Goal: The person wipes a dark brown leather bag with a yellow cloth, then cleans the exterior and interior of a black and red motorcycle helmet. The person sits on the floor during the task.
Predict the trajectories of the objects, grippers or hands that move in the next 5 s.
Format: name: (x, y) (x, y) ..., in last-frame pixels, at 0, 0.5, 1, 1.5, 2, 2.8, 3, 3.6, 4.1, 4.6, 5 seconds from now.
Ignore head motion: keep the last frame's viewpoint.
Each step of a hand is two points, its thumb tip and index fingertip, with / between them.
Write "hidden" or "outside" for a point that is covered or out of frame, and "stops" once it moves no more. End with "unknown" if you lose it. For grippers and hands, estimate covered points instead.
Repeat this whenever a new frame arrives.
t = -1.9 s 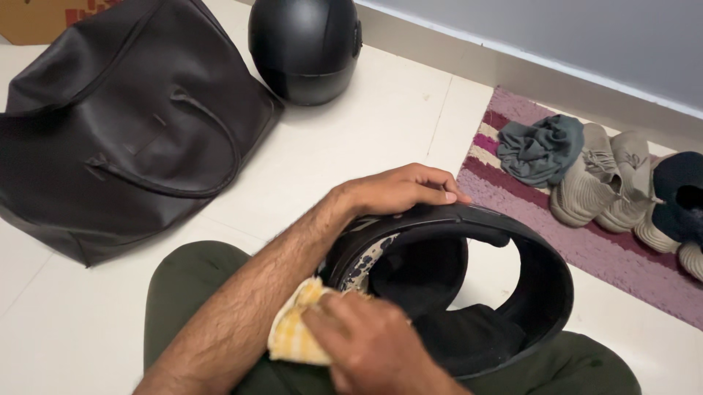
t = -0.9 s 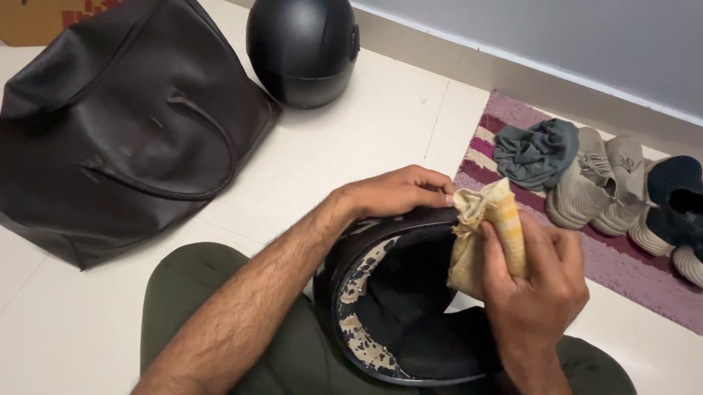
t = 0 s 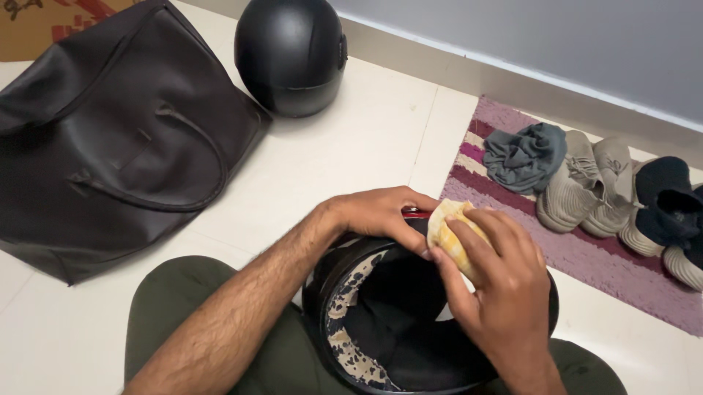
black and red motorcycle helmet: (423, 302) (420, 301) (417, 300) (422, 299) (418, 300) (407, 290) (398, 298) (406, 293) (413, 287) (378, 269) (359, 253)
yellow checked cloth: (456, 236) (466, 238) (467, 239) (470, 235) (528, 251) (501, 235) (451, 237) (486, 229) (522, 266) (459, 233) (372, 313)
left hand: (422, 255)/(452, 227) (427, 253)/(455, 222) (425, 250)/(454, 220) (426, 250)/(456, 216) (434, 256)/(456, 224) (432, 294)/(456, 193) (429, 290)/(448, 168) (446, 296)/(443, 198) (431, 282)/(441, 215) (351, 213)/(390, 180) (392, 231)/(406, 215)
right hand: (439, 253)/(452, 220) (439, 236)/(451, 219) (439, 249)/(449, 227) (442, 231)/(455, 213) (525, 208)/(528, 223) (503, 230)/(493, 236) (452, 238)/(458, 220) (496, 228)/(489, 231) (519, 223)/(499, 237) (477, 252)/(463, 223) (338, 367)/(328, 325)

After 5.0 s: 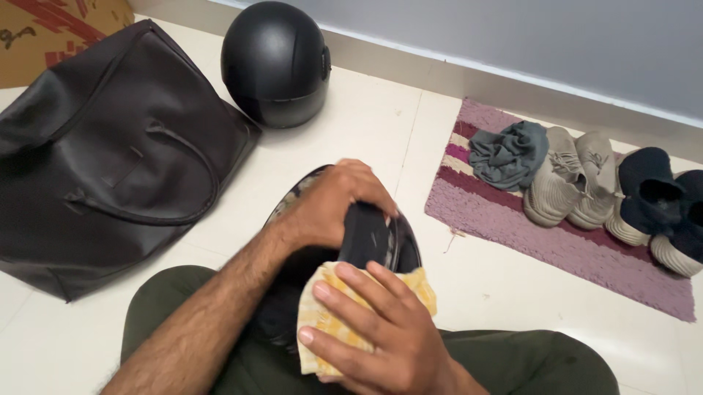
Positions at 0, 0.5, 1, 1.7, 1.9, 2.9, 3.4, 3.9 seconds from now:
black and red motorcycle helmet: (346, 255) (340, 262) (334, 286) (369, 289) (375, 279) (368, 294) (370, 286) (377, 287)
yellow checked cloth: (357, 313) (336, 349) (394, 252) (405, 221) (422, 212) (370, 228) (390, 210) (407, 204)
left hand: (377, 231)/(390, 216) (381, 243)/(397, 220) (395, 263)/(405, 240) (406, 216)/(411, 202) (409, 206)/(413, 188) (396, 201)/(393, 203) (387, 184)/(400, 188) (408, 193)/(407, 195)
right hand: (325, 367)/(313, 326) (295, 369)/(285, 353) (402, 265)/(386, 230) (412, 227)/(408, 212) (422, 227)/(418, 196) (381, 260)/(371, 222) (407, 228)/(392, 194) (418, 220)/(402, 193)

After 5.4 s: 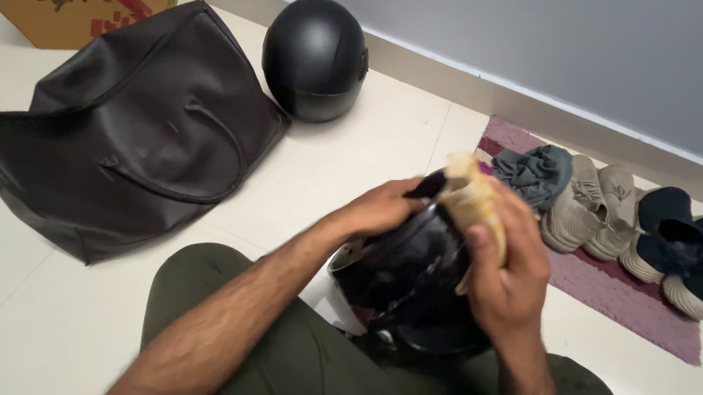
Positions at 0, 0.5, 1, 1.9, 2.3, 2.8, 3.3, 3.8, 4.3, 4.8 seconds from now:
black and red motorcycle helmet: (412, 274) (424, 258) (410, 263) (431, 238) (399, 274) (406, 280) (431, 236) (425, 230) (422, 235) (410, 257)
yellow checked cloth: (472, 214) (501, 212) (480, 211) (404, 270) (432, 249) (460, 239) (398, 281) (391, 276) (395, 280) (446, 260)
left hand: (427, 203)/(440, 191) (458, 196)/(463, 214) (435, 187)/(445, 200) (439, 184)/(440, 192) (446, 204)/(447, 211) (453, 189)/(455, 221) (420, 153)/(436, 179) (434, 170)/(432, 181) (425, 168)/(413, 192) (438, 177)/(454, 211)
right hand: (474, 228)/(476, 196) (517, 201)/(505, 187) (490, 217)/(487, 190) (378, 311)/(370, 277) (435, 284)/(440, 254) (468, 268)/(470, 233) (369, 325)/(359, 292) (359, 317)/(346, 292) (364, 319)/(354, 292) (441, 291)/(445, 263)

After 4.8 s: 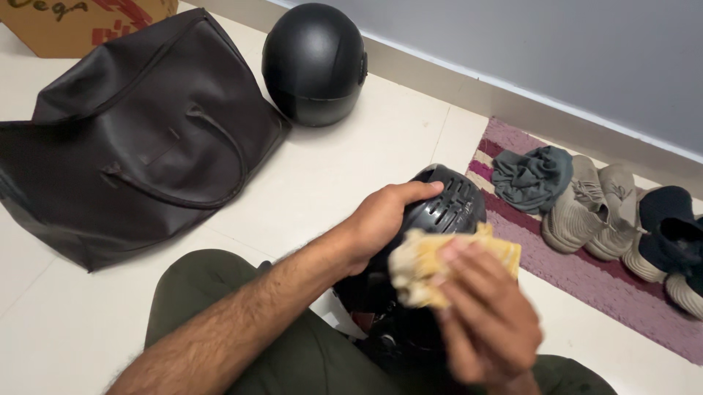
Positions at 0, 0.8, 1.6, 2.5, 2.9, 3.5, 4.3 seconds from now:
black and red motorcycle helmet: (409, 263) (404, 278) (421, 254) (405, 269) (409, 242) (417, 241) (410, 229)
yellow checked cloth: (445, 267) (458, 243) (382, 302) (403, 218) (379, 292) (401, 266) (405, 277)
left hand: (435, 184)/(452, 218) (433, 210)/(448, 226) (407, 189)/(425, 201) (403, 169)/(429, 186) (389, 153)/(423, 178) (403, 154)/(439, 182) (381, 147)/(423, 165)
right hand: (440, 298)/(444, 270) (456, 278)/(469, 237) (355, 349)/(338, 315) (394, 259)/(392, 215) (355, 322)/(323, 291) (393, 296)/(390, 259) (376, 299)/(372, 269)

